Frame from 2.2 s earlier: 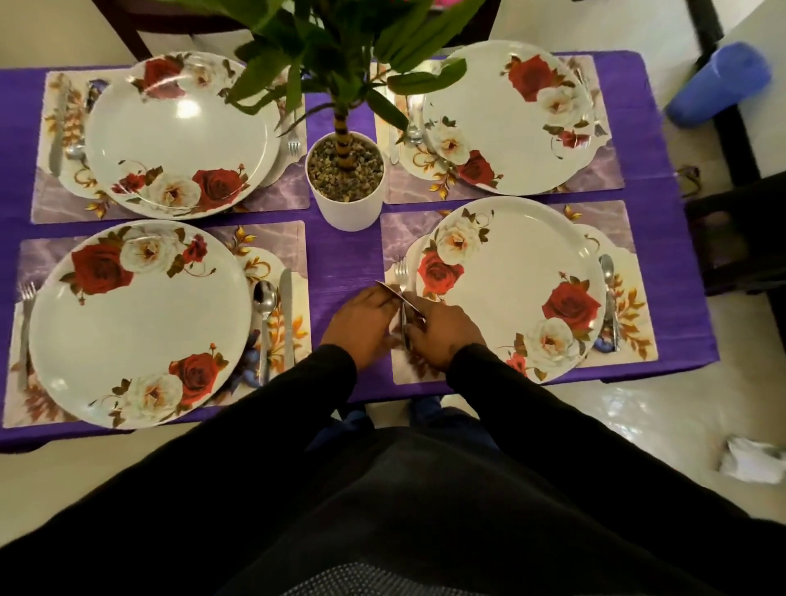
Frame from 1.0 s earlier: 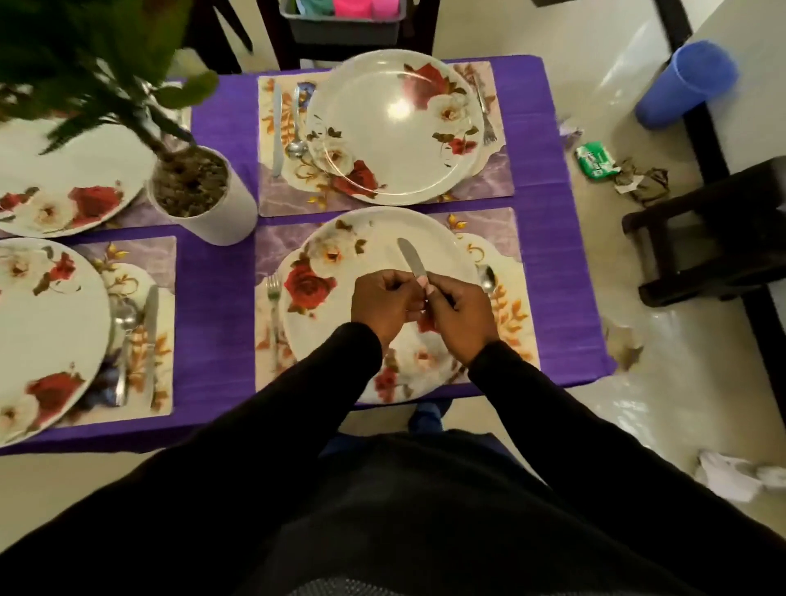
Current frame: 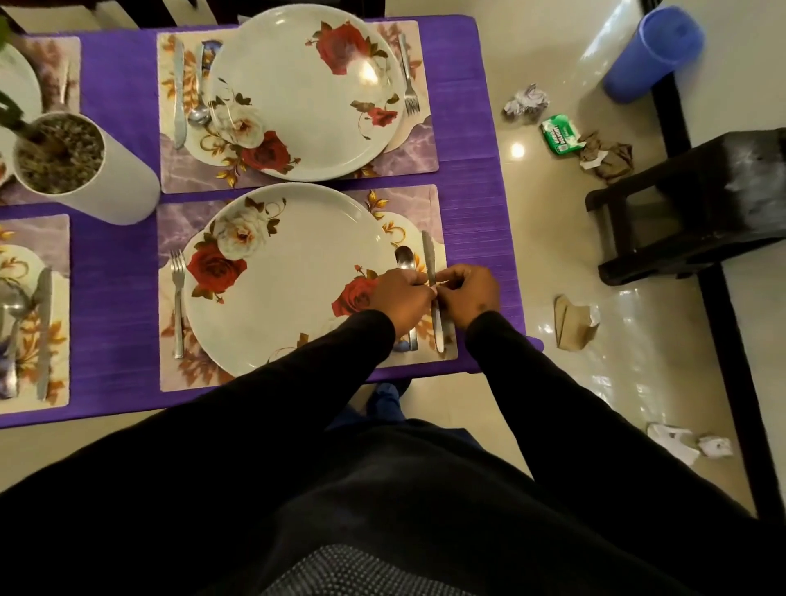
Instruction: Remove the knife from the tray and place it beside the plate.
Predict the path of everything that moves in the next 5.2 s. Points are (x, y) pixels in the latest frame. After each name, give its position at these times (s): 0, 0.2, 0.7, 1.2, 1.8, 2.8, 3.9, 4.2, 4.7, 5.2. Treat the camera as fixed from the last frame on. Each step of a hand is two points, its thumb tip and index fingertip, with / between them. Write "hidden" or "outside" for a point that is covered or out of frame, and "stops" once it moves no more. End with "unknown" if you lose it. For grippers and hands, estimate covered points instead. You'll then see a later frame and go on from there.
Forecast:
silver table knife: (434, 291) (435, 290) (433, 289) (432, 289) (430, 288) (431, 293) (420, 295) stops
left hand: (432, 293)/(435, 284) (433, 293)/(443, 290) (432, 294)/(438, 289) (431, 295)/(443, 294) (431, 292)/(437, 293) (405, 279)/(414, 288) (394, 307)/(402, 316) (397, 298)/(403, 305) (406, 292)/(412, 290) (413, 282)/(417, 274)
right hand: (438, 284)/(436, 277) (439, 285)/(438, 278) (440, 284)/(440, 257) (434, 284)/(438, 257) (433, 284)/(438, 257) (429, 285)/(438, 265) (417, 301)/(425, 271) (418, 298)/(422, 274) (423, 297)/(433, 271) (441, 290)/(449, 272)

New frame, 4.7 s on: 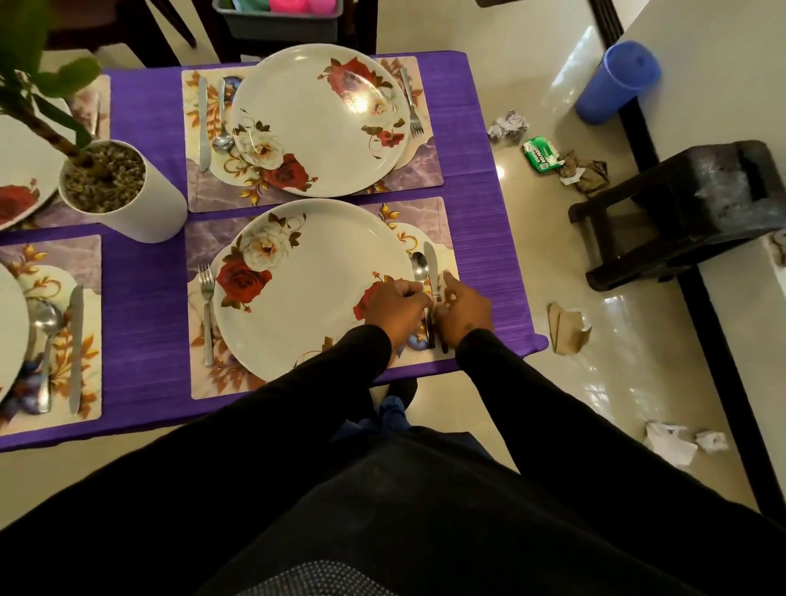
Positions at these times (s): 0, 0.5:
right hand: (439, 297)/(446, 273) (456, 289)/(461, 273)

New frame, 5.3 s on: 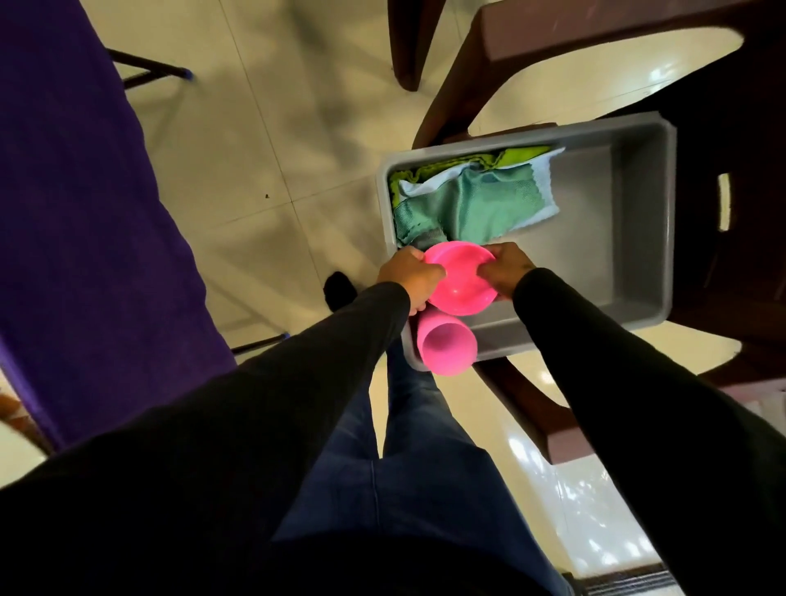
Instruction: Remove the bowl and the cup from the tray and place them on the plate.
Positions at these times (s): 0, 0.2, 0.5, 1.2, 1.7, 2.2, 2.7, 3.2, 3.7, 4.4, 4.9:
pink plastic bowl (stack): (459, 278) (477, 267) (466, 271) (162, 355) outside outside outside outside outside outside outside
left hand: (444, 271)/(434, 263) (456, 246)/(443, 261) (412, 227)/(402, 244) (29, 362)/(172, 300) outside outside outside outside outside outside outside
right hand: (487, 272)/(467, 259) (508, 262)/(484, 247) (511, 270)/(480, 254) (162, 346)/(157, 301) outside outside outside outside outside outside outside

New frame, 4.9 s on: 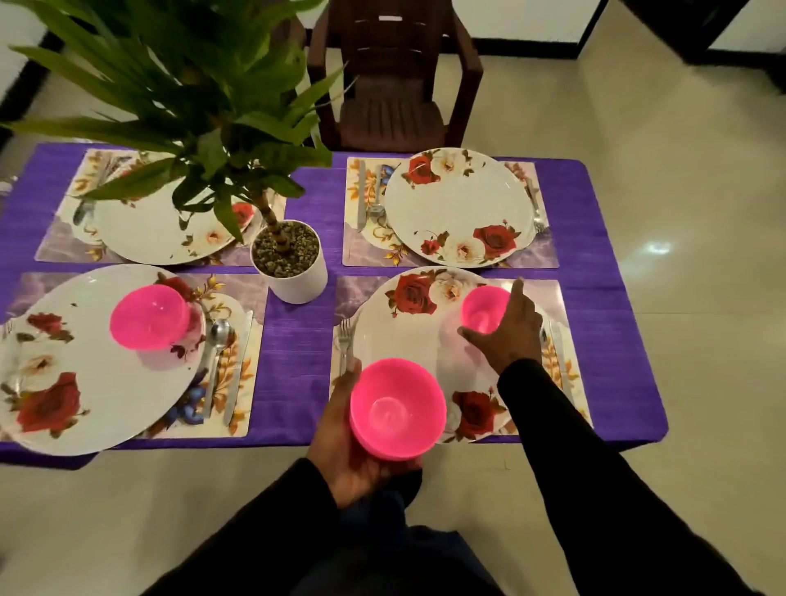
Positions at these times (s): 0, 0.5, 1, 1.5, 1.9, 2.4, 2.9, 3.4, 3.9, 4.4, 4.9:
pink plastic bowl: hidden hidden hidden hidden hidden hidden hidden hidden hidden (465, 114) (420, 226)
pink plastic bowl (stack): (397, 409) (423, 391) (497, 354) (710, 355) (769, 310) outside (706, 33) (596, 8) (534, 56) (494, 122) (481, 155)
left hand: (359, 368)/(413, 387) (389, 350)/(433, 371) (489, 313)/(512, 337) (692, 328)/(734, 344) (750, 290)/(748, 307) (779, 118)/(773, 132) (697, 17)/(679, 40) (593, 10)/(583, 15) (538, 59)/(516, 82) (521, 104)/(493, 134) (503, 155)/(487, 169)
right hand: (459, 331)/(521, 281) (481, 282)/(530, 254) (487, 386)/(508, 300) (740, 394)/(742, 299) outside outside (761, 18)/outside outside (592, 19)/(514, 19) (512, 77)/(452, 94) (452, 198)/(413, 221)

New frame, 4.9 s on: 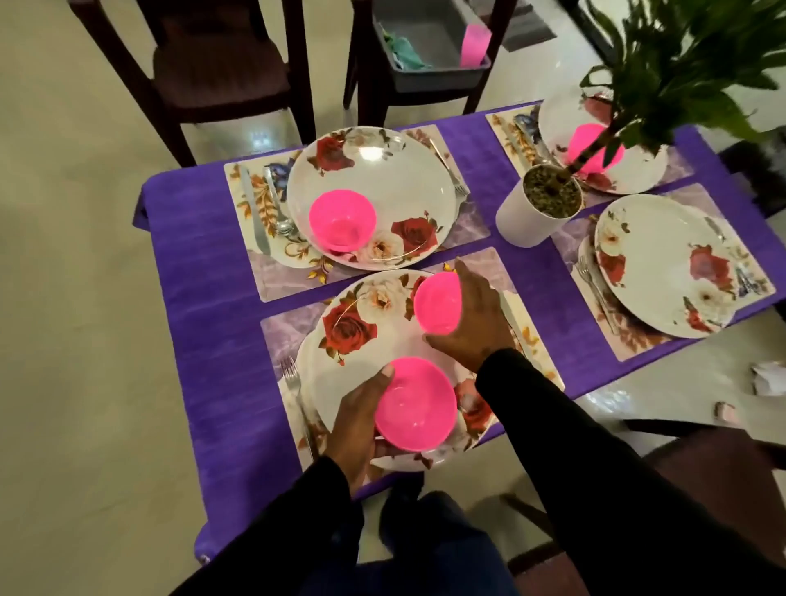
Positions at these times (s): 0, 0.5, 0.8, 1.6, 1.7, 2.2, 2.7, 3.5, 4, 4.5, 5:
pink plastic bowl (stack): (414, 403) (452, 380) (494, 369) (676, 299) (715, 263) (688, 211) stops
left hand: (391, 369)/(400, 371) (431, 351)/(438, 352) (490, 342)/(470, 345) (677, 280)/(665, 292) (702, 264)/(688, 275) (721, 249)/(712, 261) (723, 236)/(718, 245) outside outside outside outside
right hand: (424, 338)/(459, 263) (436, 333)/(465, 254) (511, 283)/(504, 266) (710, 333)/(700, 250) (733, 295)/(743, 214) (695, 233)/(712, 175) (727, 210)/(719, 175) outside outside outside outside

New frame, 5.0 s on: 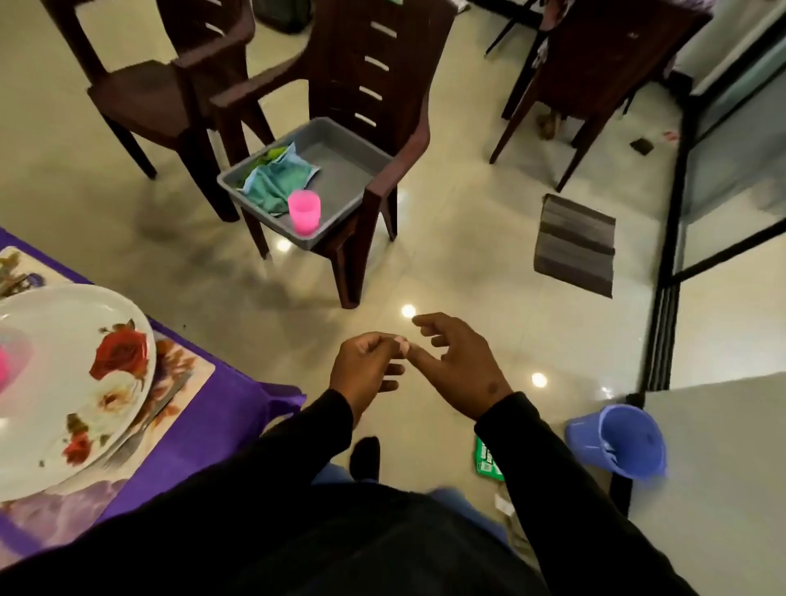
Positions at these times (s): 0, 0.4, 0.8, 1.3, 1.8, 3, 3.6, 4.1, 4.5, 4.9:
stack of light pink cups: (305, 211) (305, 211) (305, 211) (305, 211) (307, 215) (137, 132) outside outside outside outside
left hand: (399, 341)/(409, 344) (368, 231)/(383, 236) (323, 181)/(328, 184) (276, 184)/(283, 194) (284, 203)/(291, 219) (180, 126)/(112, 136) outside outside outside outside
right hand: (403, 342)/(411, 317) (371, 213)/(372, 198) (316, 153)/(315, 149) (304, 170)/(309, 165) (303, 203)/(297, 209) (118, 134)/(125, 148) outside outside outside outside

